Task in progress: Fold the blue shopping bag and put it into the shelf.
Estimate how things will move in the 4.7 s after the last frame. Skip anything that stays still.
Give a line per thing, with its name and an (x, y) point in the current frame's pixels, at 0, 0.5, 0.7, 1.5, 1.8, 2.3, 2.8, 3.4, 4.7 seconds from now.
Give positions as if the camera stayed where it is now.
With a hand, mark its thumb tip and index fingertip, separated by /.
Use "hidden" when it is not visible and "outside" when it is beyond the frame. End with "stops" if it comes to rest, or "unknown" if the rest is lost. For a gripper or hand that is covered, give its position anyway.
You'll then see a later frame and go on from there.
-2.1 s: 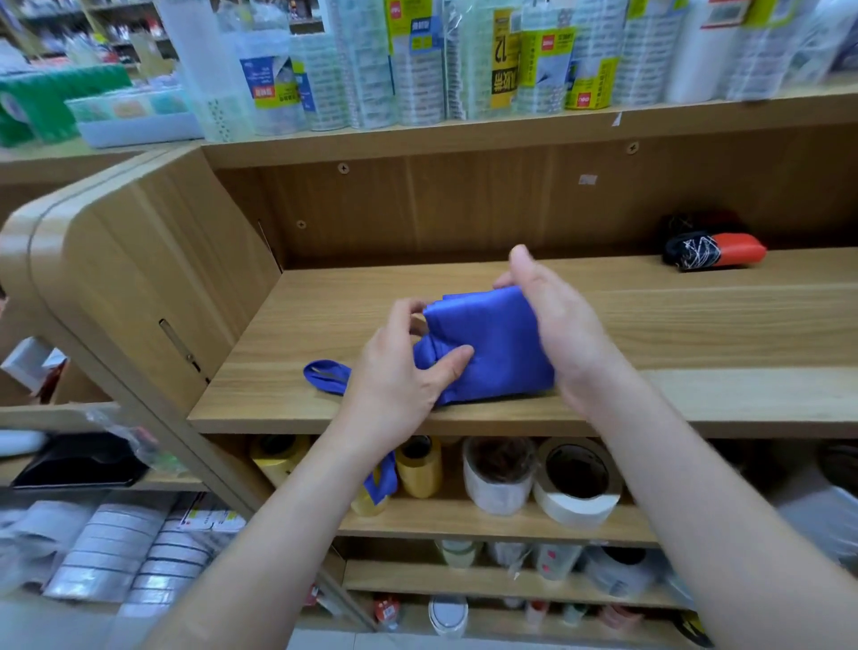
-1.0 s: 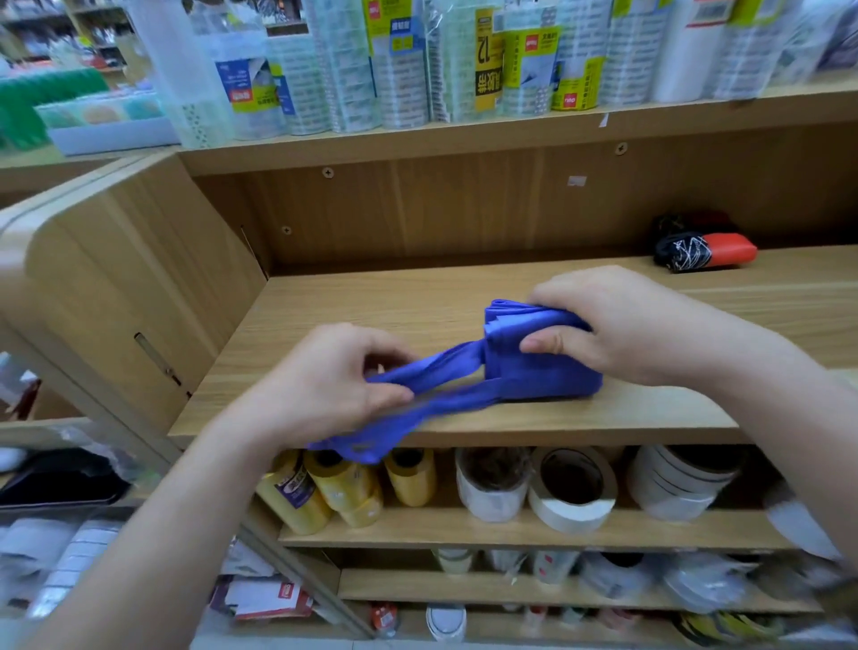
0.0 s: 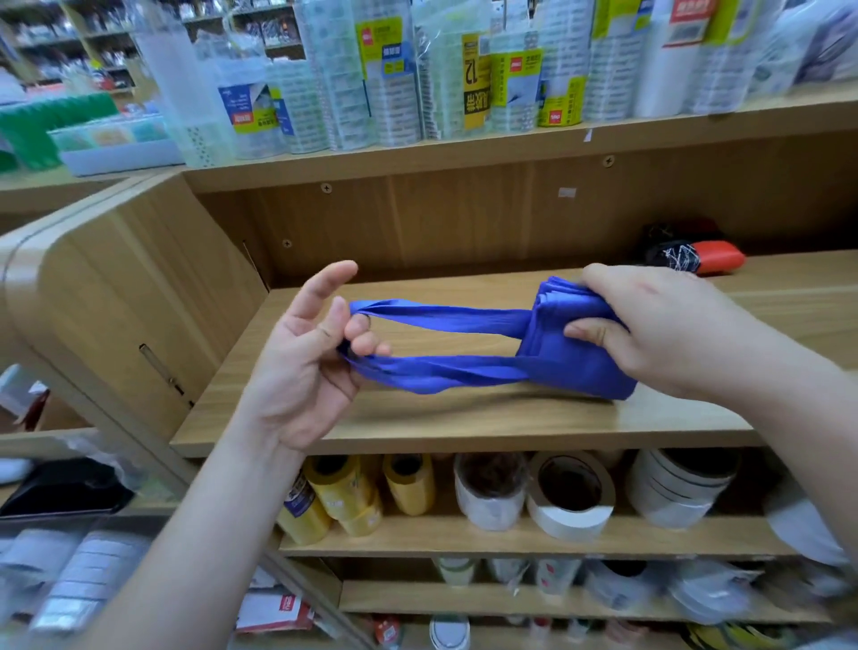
blue fabric shopping bag: (576, 342) (581, 351) (588, 351) (543, 359) (549, 379) (617, 443) (585, 405) (614, 391) (605, 362)
left hand: (357, 303)/(365, 275) (385, 411)/(379, 396) (433, 444)/(397, 442) (447, 296)/(483, 242) (423, 303)/(455, 230) (498, 374)/(521, 349) (423, 221)/(475, 223) (448, 345)/(452, 252) (486, 321)/(520, 314)
right hand: (565, 321)/(580, 312) (554, 328)/(561, 326) (557, 323)/(564, 327) (540, 351)/(458, 317) (485, 346)/(486, 350) (524, 409)/(523, 430) (561, 374)/(514, 255) (546, 358)/(525, 328) (604, 318)/(577, 286)

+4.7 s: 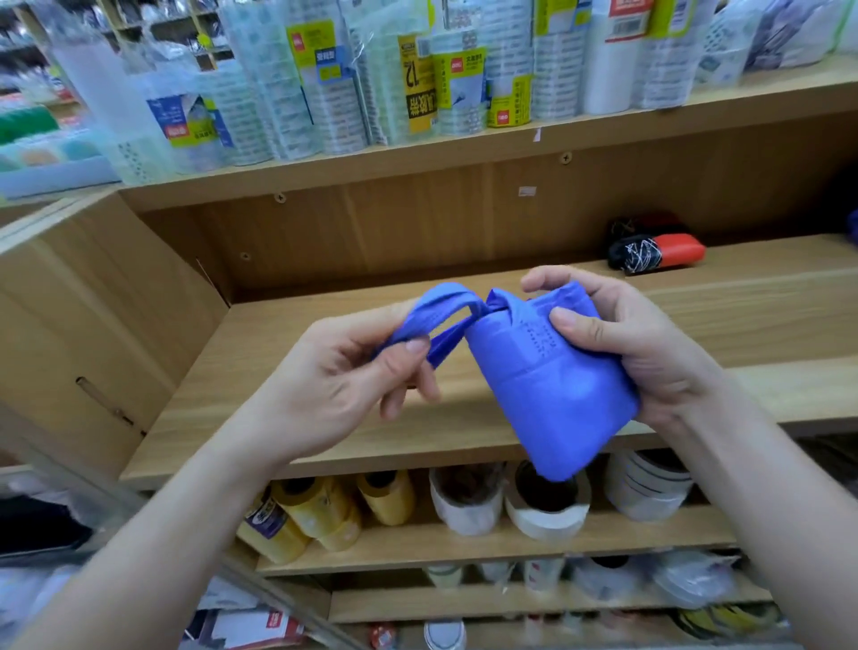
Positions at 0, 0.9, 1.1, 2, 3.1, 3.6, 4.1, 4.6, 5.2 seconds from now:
blue fabric shopping bag: (552, 375) (529, 315) (543, 301) (565, 297) (645, 374) (681, 389) outside outside outside
left hand: (429, 339)/(462, 331) (519, 344)/(488, 287) (501, 322)/(486, 291) (542, 346)/(541, 333) (649, 391)/(646, 314) (666, 350)/(676, 346) outside outside outside
right hand: (552, 328)/(525, 296) (549, 279)/(555, 265) (571, 272)/(574, 260) (570, 283)/(598, 266) (687, 348)/(692, 308) (745, 440)/(778, 339) outside outside outside

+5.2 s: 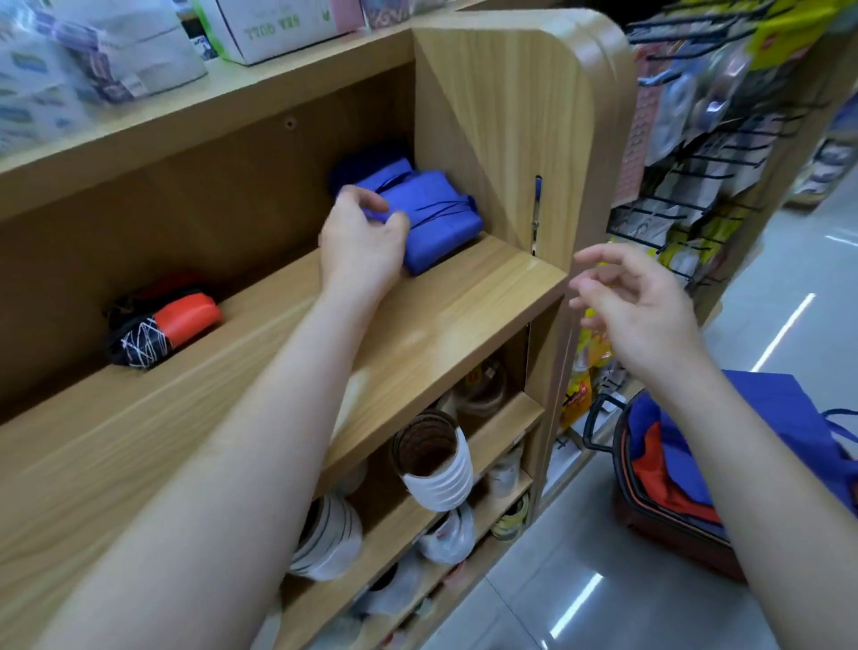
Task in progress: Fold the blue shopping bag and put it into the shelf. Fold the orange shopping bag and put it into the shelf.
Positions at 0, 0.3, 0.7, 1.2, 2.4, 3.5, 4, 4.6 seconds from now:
blue fabric shopping bag: (429, 220) (410, 212) stops
orange shopping bag with black patterned band: (660, 476) (660, 476) (660, 476) (660, 476) outside (688, 606) (347, 577) (39, 515)
left hand: (396, 208)/(387, 205) (598, 336)/(614, 335) (673, 470)/(685, 476) (715, 506)/(712, 513) (856, 497)/(854, 448) outside/(812, 550) outside unknown
right hand: (582, 279)/(573, 258) (668, 367)/(649, 351) outside (848, 563)/(844, 536) outside (763, 382)/(781, 369) (376, 485)/(400, 508) outside

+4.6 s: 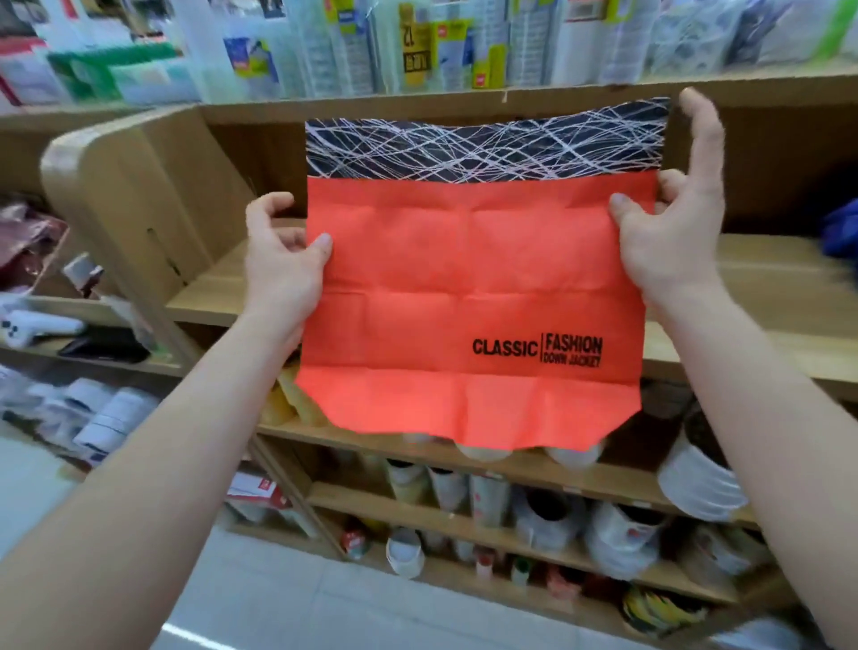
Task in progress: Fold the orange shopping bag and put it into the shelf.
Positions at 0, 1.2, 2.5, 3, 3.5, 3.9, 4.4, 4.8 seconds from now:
orange shopping bag with black patterned band: (476, 281) (440, 264) (425, 285) (417, 288) (422, 302) (413, 303) (402, 279) (419, 296)
left hand: (325, 236)/(295, 204) (319, 287)/(333, 265) (317, 289)/(329, 272) (290, 266)/(286, 276) (301, 278)/(315, 246) (277, 331)/(314, 291) (351, 283)/(348, 249) (364, 292)/(377, 264)
right hand: (617, 202)/(676, 98) (480, 304)/(463, 258) (471, 289)/(457, 269) (476, 278)/(470, 287) (482, 275)/(523, 223) (375, 310)/(387, 276) (357, 282)/(364, 286) (401, 257)/(438, 212)

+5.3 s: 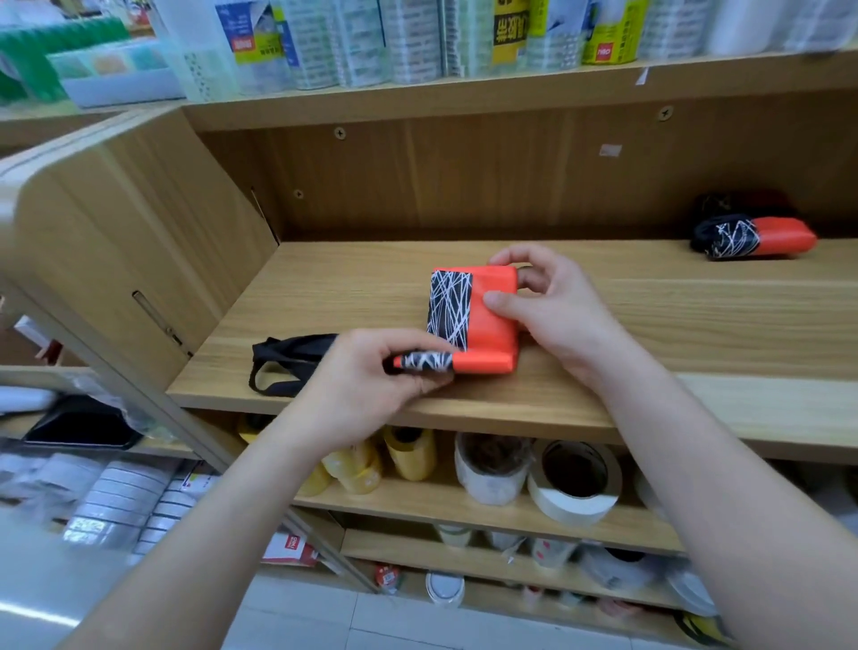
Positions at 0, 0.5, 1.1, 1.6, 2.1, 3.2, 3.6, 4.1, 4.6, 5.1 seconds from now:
orange shopping bag with black patterned band: (472, 319) (477, 319) (505, 335) (572, 327) (576, 332) (565, 326) (568, 364) (641, 389) (648, 384) (654, 414)
left hand: (446, 378)/(464, 349) (481, 315)/(446, 302) (501, 334)/(470, 316) (346, 313)/(360, 305) (475, 385)/(473, 341) (462, 274)/(528, 161) (422, 291)/(453, 181) (500, 336)/(490, 324) (435, 154)/(534, 182) (483, 314)/(493, 254)
right hand: (482, 299)/(484, 267) (509, 245)/(491, 274) (474, 310)/(479, 322) (545, 301)/(556, 297) (546, 297)/(554, 304) (534, 332)/(458, 281) (502, 339)/(474, 342) (561, 365)/(555, 387) (575, 365)/(524, 249) (568, 343)/(561, 373)

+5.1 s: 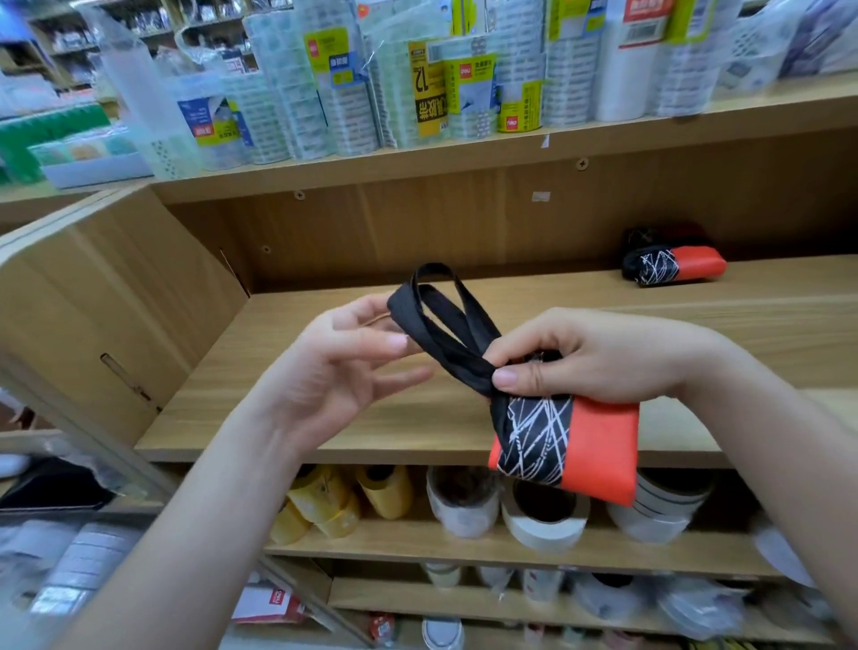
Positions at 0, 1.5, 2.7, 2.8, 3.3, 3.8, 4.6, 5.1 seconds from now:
orange shopping bag with black patterned band: (566, 436) (633, 429) (575, 336) (572, 336) (591, 282) (586, 295) (604, 318) (620, 258)
left hand: (410, 357)/(426, 301) (454, 382)/(461, 234) (557, 387)/(543, 317) (539, 377)/(526, 321) (524, 305)/(518, 292) (563, 359)/(558, 356) (588, 314)/(563, 276) (591, 284)/(587, 245)
right hand: (489, 377)/(487, 404) (536, 358)/(523, 389) (571, 282)/(573, 268) (576, 288)/(579, 270) (572, 273)/(622, 225) (602, 282)/(632, 249) (671, 321)/(638, 289) (748, 313)/(736, 271)

